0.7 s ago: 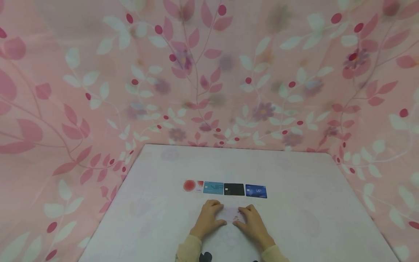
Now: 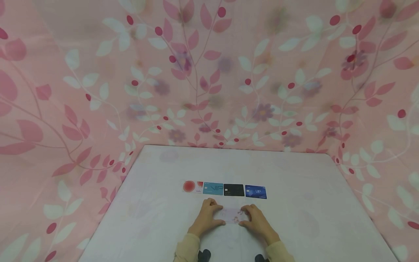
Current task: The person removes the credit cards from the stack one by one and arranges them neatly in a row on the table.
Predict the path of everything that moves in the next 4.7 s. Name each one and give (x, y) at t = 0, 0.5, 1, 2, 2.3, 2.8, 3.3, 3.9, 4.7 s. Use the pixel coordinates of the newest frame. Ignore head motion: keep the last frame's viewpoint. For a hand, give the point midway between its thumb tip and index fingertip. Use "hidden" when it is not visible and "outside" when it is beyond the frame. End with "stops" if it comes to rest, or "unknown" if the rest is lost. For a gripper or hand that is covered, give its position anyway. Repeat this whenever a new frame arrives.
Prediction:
pale lilac floral card: (232, 215) (232, 215) (232, 215) (234, 214) (240, 214) (246, 214) (252, 214) (265, 210) (278, 204)
left hand: (223, 216) (223, 217) (223, 217) (226, 217) (231, 217) (237, 216) (241, 216) (254, 212) (267, 205)
right hand: (239, 218) (240, 218) (239, 218) (241, 217) (246, 217) (251, 217) (258, 217) (271, 212) (286, 206)

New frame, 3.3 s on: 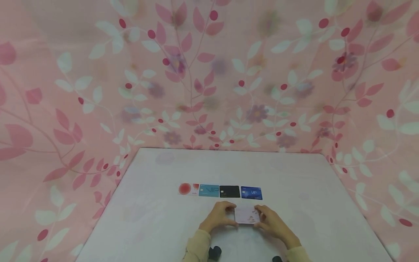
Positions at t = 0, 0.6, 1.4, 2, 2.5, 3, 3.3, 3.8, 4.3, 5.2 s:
pale lilac floral card: (247, 215) (260, 211) (273, 204) (278, 197) (277, 194) (275, 191) (274, 191) stops
left hand: (237, 218) (249, 213) (263, 206) (268, 199) (267, 196) (265, 194) stops
right hand: (253, 218) (267, 212) (281, 206) (286, 199) (284, 196) (281, 194) (280, 193) (280, 194) stops

